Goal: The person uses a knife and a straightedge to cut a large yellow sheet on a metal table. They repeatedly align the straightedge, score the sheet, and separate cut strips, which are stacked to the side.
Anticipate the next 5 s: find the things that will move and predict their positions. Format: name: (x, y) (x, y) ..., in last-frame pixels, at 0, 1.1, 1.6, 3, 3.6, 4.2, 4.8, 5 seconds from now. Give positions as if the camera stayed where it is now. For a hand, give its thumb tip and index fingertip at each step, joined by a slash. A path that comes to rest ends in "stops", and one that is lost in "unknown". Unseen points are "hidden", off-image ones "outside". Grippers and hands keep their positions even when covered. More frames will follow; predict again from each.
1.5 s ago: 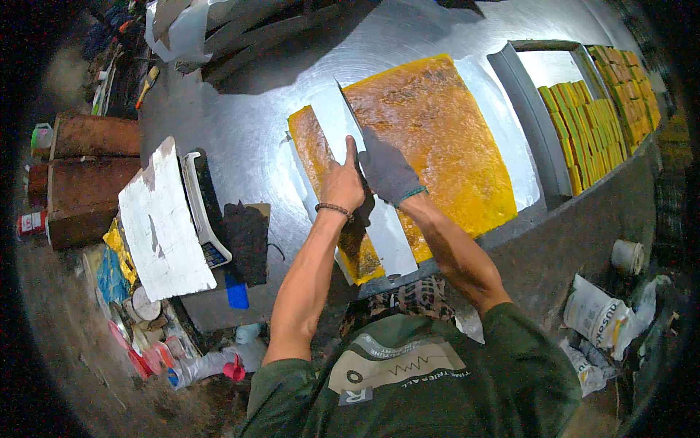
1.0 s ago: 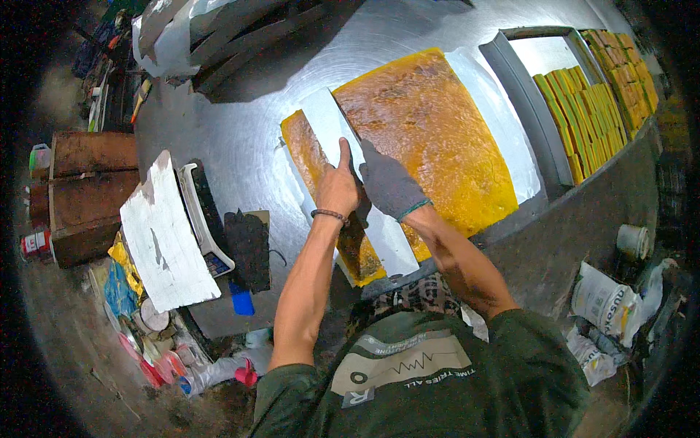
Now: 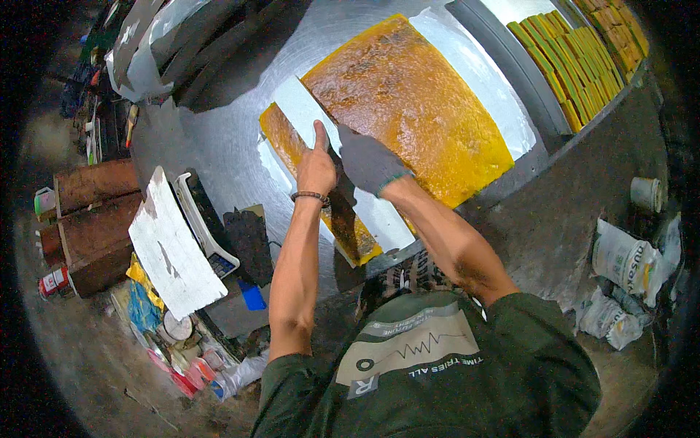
long knife with black handle: (325, 112) (346, 139) (368, 173) (404, 221) (409, 225) (415, 232) (436, 272) (441, 243)
left hand: (325, 162)/(314, 121) (346, 163)/(310, 117) (346, 163)/(309, 118) (342, 160)/(305, 115) (341, 158)/(304, 114) (338, 157)/(303, 113) (333, 157)/(298, 116) (345, 148)/(302, 112)
right hand: (348, 154)/(349, 136) (366, 178)/(368, 162) (382, 204)/(383, 188) (423, 259)/(418, 228) (426, 274)/(425, 241) (437, 287)/(432, 259) (455, 315)/(457, 291) (448, 291)/(454, 273)

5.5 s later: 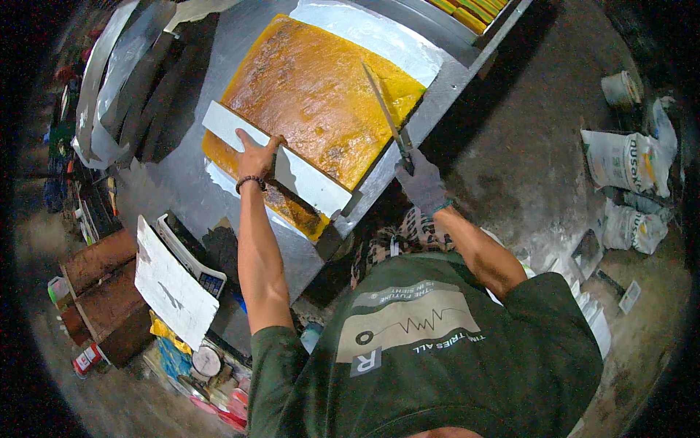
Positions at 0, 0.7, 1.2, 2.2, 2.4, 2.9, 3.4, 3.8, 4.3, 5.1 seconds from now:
long knife with black handle: (390, 120) (424, 107) (409, 153) (394, 159) (409, 163) (391, 169) (401, 168) (433, 162) (428, 161) (334, 153)
right hand: (396, 167)/(405, 162) (408, 153)/(417, 156) (381, 192)/(386, 196) (365, 195)/(370, 199) (374, 198)/(378, 204) (361, 204)/(373, 206) (372, 198)/(377, 202) (395, 192)/(401, 197) (400, 183)/(402, 186) (347, 205)/(362, 195)

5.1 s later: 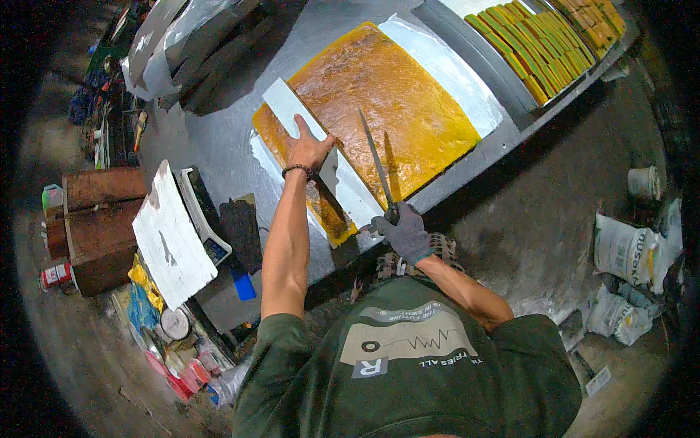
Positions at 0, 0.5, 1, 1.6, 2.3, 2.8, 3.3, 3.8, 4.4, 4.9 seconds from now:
long white straightedge: (322, 154) (350, 129) (350, 128) (357, 123) (358, 123) (353, 125) (351, 128) (342, 130) (340, 131) (337, 131)
long knife with black handle: (380, 170) (425, 147) (426, 147) (438, 145) (435, 141) (423, 141) (372, 92) (323, 80) (327, 84) (323, 80)
left hand: (335, 139)/(293, 117) (365, 121)/(320, 98) (367, 120)/(323, 99) (373, 114)/(325, 94) (370, 121)/(328, 93) (367, 125)/(327, 96) (368, 134)/(326, 102) (356, 147)/(323, 107) (353, 153)/(321, 106) (346, 153)/(320, 106)
right hand: (376, 221)/(391, 217) (407, 202)/(416, 206) (410, 200)/(419, 202) (421, 192)/(430, 191) (426, 194)/(433, 195) (419, 195)/(427, 196) (391, 136)/(393, 115) (341, 108)/(341, 95) stops

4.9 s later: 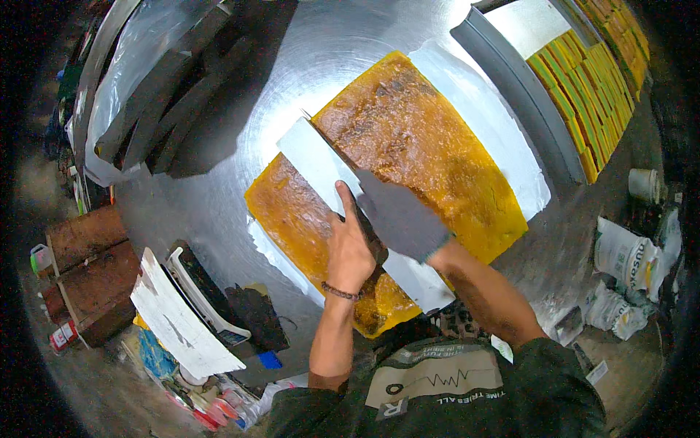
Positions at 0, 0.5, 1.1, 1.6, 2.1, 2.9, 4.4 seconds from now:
long knife with black handle: (339, 153) (347, 162) (358, 174) (376, 197) (394, 220) (420, 253) (455, 299)
left hand: (372, 239)/(336, 184) (365, 236)/(333, 183) (362, 235)/(327, 179) (366, 232)/(323, 175) (366, 228)/(319, 172) (359, 225)/(310, 170) (349, 214)/(308, 161)
right hand: (367, 208)/(364, 181) (375, 220)/(371, 188) (385, 228)/(385, 210) (398, 244)/(395, 221) (409, 258)/(405, 231) (436, 292)/(432, 272) (468, 329)/(467, 306)

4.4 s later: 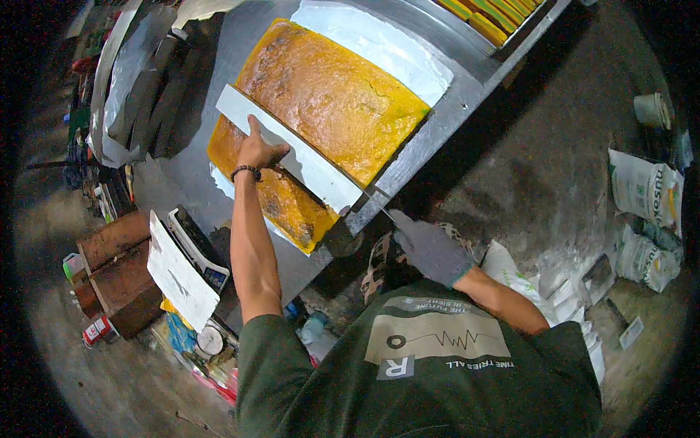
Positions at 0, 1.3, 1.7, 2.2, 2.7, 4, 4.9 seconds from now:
long white straightedge: (287, 149) (298, 128) (307, 109) (313, 106) stops
long knife with black handle: (374, 200) (388, 117) (398, 105) (406, 104) (399, 102) (401, 96) (398, 104)
left hand: (284, 148)/(245, 115) (308, 113)/(258, 108) (322, 95)/(271, 90) (325, 92)/(274, 90) (324, 87)/(276, 87) (326, 88)/(275, 86) (328, 96)/(276, 86)
right hand: (400, 237)/(393, 209) (379, 190)/(392, 180) (394, 172)/(395, 164) (407, 168)/(410, 162) (400, 163)/(412, 168) (410, 160)/(414, 156) (404, 167)/(410, 165)

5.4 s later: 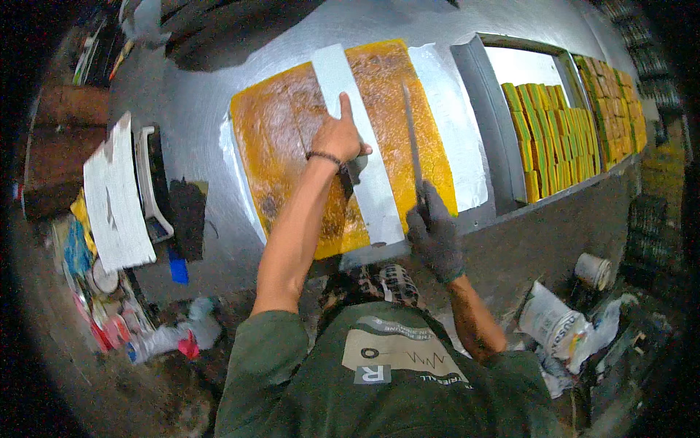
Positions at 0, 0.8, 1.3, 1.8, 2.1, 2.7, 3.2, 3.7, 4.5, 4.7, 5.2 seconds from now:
long white straightedge: (359, 143) (353, 147) (348, 146) (346, 149) (345, 149) (344, 146) (340, 145) (337, 144) stops
long knife with black handle: (416, 155) (352, 74) (361, 87) (358, 83) (361, 85) (367, 114) (372, 129) (383, 176) (396, 202) (398, 233) (400, 231)
left hand: (369, 151)/(339, 98) (344, 154)/(338, 105) (338, 147)/(335, 97) (330, 144)/(331, 99) (330, 143)/(330, 98) (343, 153)/(328, 94) (347, 154)/(324, 94) (345, 147)/(324, 88) (341, 143)/(323, 85) (344, 142)/(323, 85) (340, 140)/(316, 88)
right hand: (412, 212)/(418, 193) (358, 120)/(364, 105) (361, 118)/(365, 105) (362, 123)/(365, 112) (363, 125)/(365, 119) (370, 152)/(374, 142) (377, 179)/(380, 157) (384, 205)/(389, 188) (400, 253)/(405, 228) (400, 266)/(403, 244) (405, 278)/(410, 253)

